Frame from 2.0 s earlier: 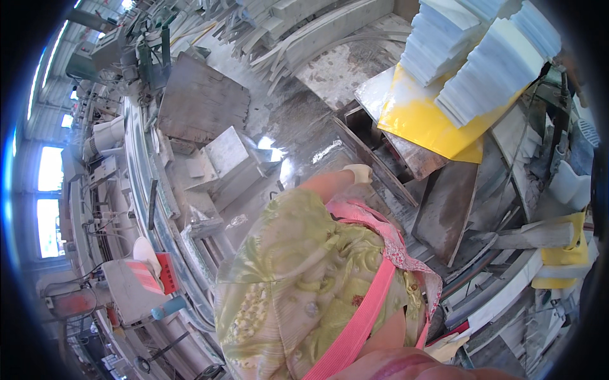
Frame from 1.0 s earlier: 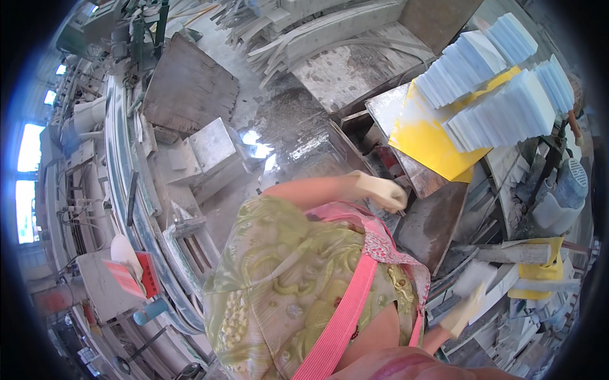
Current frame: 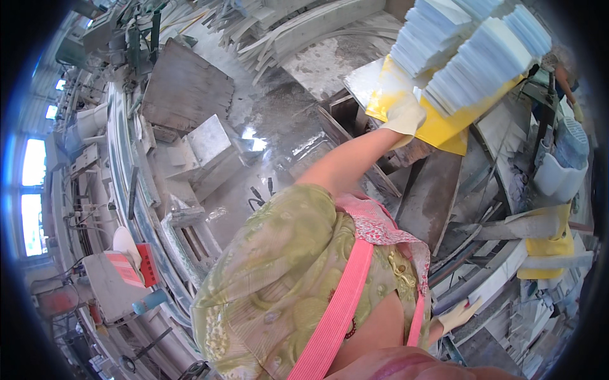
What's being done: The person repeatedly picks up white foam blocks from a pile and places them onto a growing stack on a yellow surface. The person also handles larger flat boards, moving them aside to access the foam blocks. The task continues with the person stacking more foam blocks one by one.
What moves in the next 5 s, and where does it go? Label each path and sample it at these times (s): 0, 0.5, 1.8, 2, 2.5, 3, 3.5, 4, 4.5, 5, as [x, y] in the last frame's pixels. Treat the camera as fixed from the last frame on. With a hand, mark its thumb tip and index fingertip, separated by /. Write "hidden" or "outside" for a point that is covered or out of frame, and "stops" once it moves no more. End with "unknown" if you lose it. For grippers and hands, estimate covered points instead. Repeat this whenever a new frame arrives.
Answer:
bunch of white square tiles: [411, 98] [408, 89] [403, 92] [407, 95] [417, 102] [419, 110] [411, 100] [406, 94] stops
white square tile: hidden hidden [507, 272] [493, 260] [439, 126] hidden hidden hidden hidden hidden
left hand: [419, 108]/[409, 102] [414, 104]/[407, 100] [409, 104]/[403, 100] [416, 107]/[412, 108] [427, 109]/[416, 115] [428, 130]/[413, 107] [416, 117]/[407, 101] [413, 111]/[400, 95] stops
right hand: [467, 297]/[481, 292] [466, 298]/[485, 291] [496, 284]/[500, 285] [503, 259]/[497, 252] [427, 116]/[435, 112] [409, 146]/[424, 132] [472, 278]/[479, 280] [463, 275]/[475, 280] [464, 275]/[475, 279] unknown

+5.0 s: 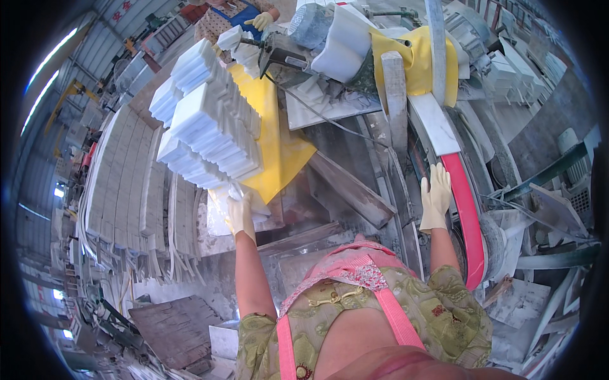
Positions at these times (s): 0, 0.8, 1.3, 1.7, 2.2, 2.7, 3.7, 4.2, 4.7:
white square tile: [446, 144] [446, 144] [446, 144] [446, 144] [446, 144] [452, 163] [455, 166] [456, 169] [457, 172]

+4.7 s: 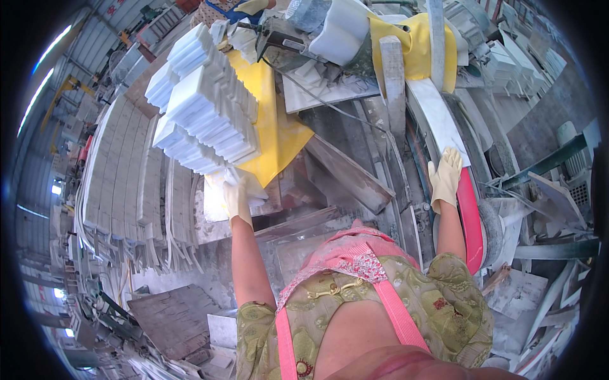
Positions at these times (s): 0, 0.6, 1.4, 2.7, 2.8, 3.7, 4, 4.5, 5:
white square tile: [456, 157] [457, 162] [463, 169] [463, 196] [461, 192] [463, 166] [419, 139] [249, 172] hidden
left hand: [246, 176]/[237, 179] [243, 177]/[234, 175] [240, 181]/[231, 179] [246, 174]/[238, 171] [247, 174]/[239, 171] [246, 176]/[242, 173] [241, 178]/[232, 181] [233, 183]/[227, 176] [233, 179]/[218, 176]
right hand: [432, 163]/[449, 147] [433, 166]/[449, 151] [424, 109]/[436, 102] [465, 214]/[470, 183] [460, 208]/[465, 182] [456, 171]/[460, 150] [413, 135]/[417, 132] [229, 183]/[238, 175] [370, 140]/[365, 130]

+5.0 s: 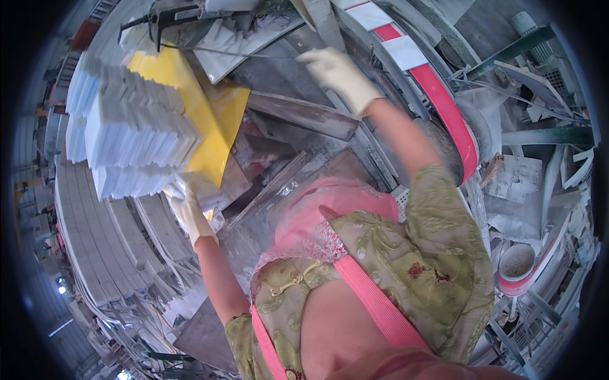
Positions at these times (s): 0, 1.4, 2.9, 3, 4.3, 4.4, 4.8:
white square tile: [404, 53] [375, 25] [406, 61] [406, 61] [196, 175] [199, 173] hidden
left hand: [190, 182]/[175, 187] [191, 188]/[178, 195] [190, 182]/[178, 188] [190, 182]/[178, 189] [183, 182]/[189, 186] [178, 183]/[187, 185] [177, 179]/[184, 177]
right hand: [314, 73]/[304, 64] [371, 21]/[369, 19] [414, 78]/[400, 54] [412, 76]/[400, 54] [197, 183]/[196, 158] [200, 188]/[198, 159] [221, 198]/[200, 162]

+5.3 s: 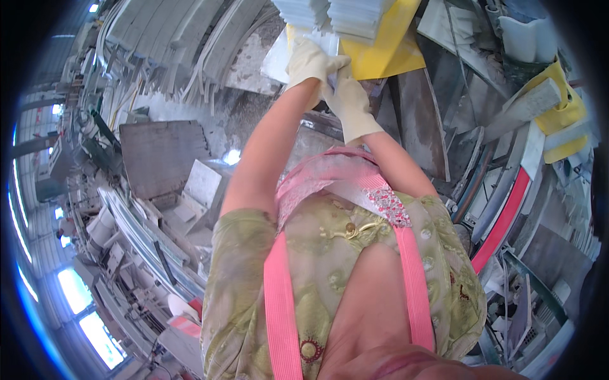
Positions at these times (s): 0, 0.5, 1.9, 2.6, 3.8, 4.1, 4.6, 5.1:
bunch of white square tiles: [322, 52] [313, 55] [306, 58] [243, 57] [178, 58] [183, 59] stops
left hand: [343, 54]/[313, 51] [318, 70]/[306, 30] [312, 69]/[294, 42] [237, 56]/[245, 57] [172, 59]/[180, 58] [175, 63]/[182, 62] [178, 59]/[185, 60] [179, 56]/[183, 69]
right hand: [319, 82]/[345, 60] [350, 56]/[348, 43] [320, 44]/[316, 40] [264, 12]/[274, 2] [233, 41]/[241, 44] [229, 49]/[236, 53] [214, 50]/[225, 52] [193, 59]/[194, 53]

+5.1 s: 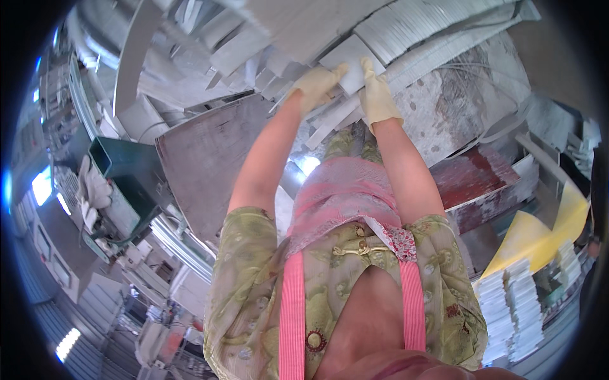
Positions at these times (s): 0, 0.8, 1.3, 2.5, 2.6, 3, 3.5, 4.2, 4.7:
bunch of white square tiles: [351, 64] [371, 63] [372, 65] [366, 62] [366, 61] [366, 60] [355, 61] [359, 61] [362, 59]
left hand: [349, 70]/[335, 86] [363, 60]/[351, 64] [363, 68]/[361, 70] [351, 105]/[354, 102] [363, 98]/[372, 100] [370, 90]/[379, 90] [338, 72]/[323, 60] [343, 65]/[326, 58] [346, 61]/[336, 61]
right hand: [362, 81]/[366, 62] [382, 52]/[369, 56] [374, 69]/[378, 64] [380, 54]/[375, 53] [380, 53]/[375, 53] [373, 62]/[377, 59] [374, 51]/[372, 60] [378, 54]/[371, 65] [374, 55]/[377, 57]

